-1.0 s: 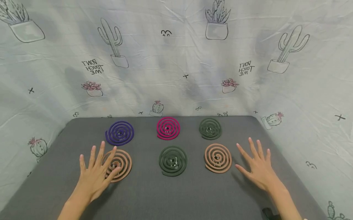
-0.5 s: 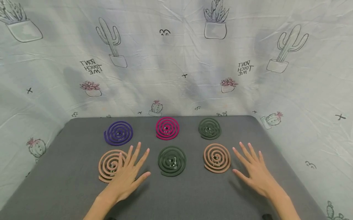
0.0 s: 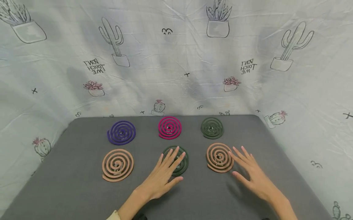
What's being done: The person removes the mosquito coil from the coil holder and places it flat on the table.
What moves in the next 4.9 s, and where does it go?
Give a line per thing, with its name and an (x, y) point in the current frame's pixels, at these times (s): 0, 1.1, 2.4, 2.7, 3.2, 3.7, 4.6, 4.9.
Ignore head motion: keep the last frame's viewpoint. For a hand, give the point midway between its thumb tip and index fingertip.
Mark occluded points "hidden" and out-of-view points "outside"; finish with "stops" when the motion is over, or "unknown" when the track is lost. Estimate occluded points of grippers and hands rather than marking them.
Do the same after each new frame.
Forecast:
left hand: (183, 166) (209, 158) (208, 158) (208, 157) stops
right hand: (229, 164) (234, 161) (228, 158) (228, 158) (227, 158) (227, 157) (230, 157) (231, 157)

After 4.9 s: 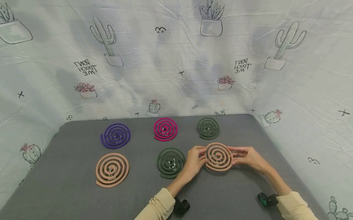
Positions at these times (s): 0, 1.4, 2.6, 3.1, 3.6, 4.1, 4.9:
tan mosquito coil: (219, 156) (231, 159) (241, 161) (240, 162) (239, 163) stops
left hand: (207, 156) (219, 158) (229, 159) (228, 162) (228, 163) (228, 164) (226, 170)
right hand: (229, 156) (240, 159) (251, 159) (249, 160) (247, 162) stops

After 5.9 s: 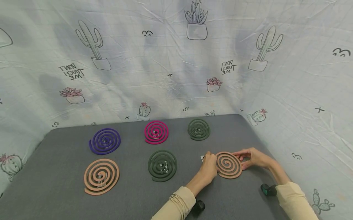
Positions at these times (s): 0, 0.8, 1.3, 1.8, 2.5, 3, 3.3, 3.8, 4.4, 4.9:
left hand: (217, 169) (217, 168) (217, 168) (216, 156) (193, 124) (188, 126) (188, 129) stops
right hand: (236, 163) (237, 163) (237, 163) (238, 156) (218, 129) (209, 128) stops

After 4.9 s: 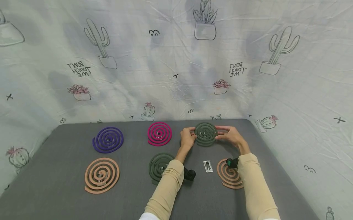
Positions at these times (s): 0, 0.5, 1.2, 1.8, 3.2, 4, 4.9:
dark green mosquito coil: (206, 134) (208, 134) (214, 134) (219, 135) (223, 139) (224, 141) (222, 142)
left hand: (194, 132) (196, 133) (203, 133) (207, 134) (212, 139) (214, 140) (213, 142)
right hand: (214, 133) (216, 133) (223, 134) (228, 135) (232, 140) (234, 141) (233, 143)

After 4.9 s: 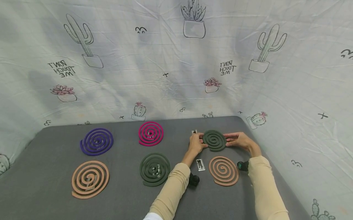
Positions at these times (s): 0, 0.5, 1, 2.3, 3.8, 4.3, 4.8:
left hand: (204, 141) (204, 141) (204, 141) (205, 140) (187, 160) (169, 173) (143, 174)
right hand: (225, 141) (224, 141) (224, 142) (225, 143) (196, 159) (187, 174) (177, 180)

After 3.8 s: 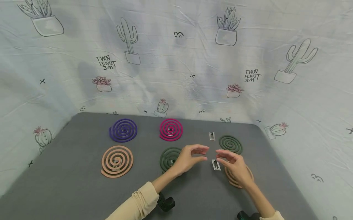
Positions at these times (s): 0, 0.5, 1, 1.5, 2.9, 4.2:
left hand: (207, 155) (189, 165) (165, 163) (160, 159) (160, 160) (158, 161)
right hand: (215, 157) (206, 169) (196, 172) (189, 168) (182, 165) (180, 163)

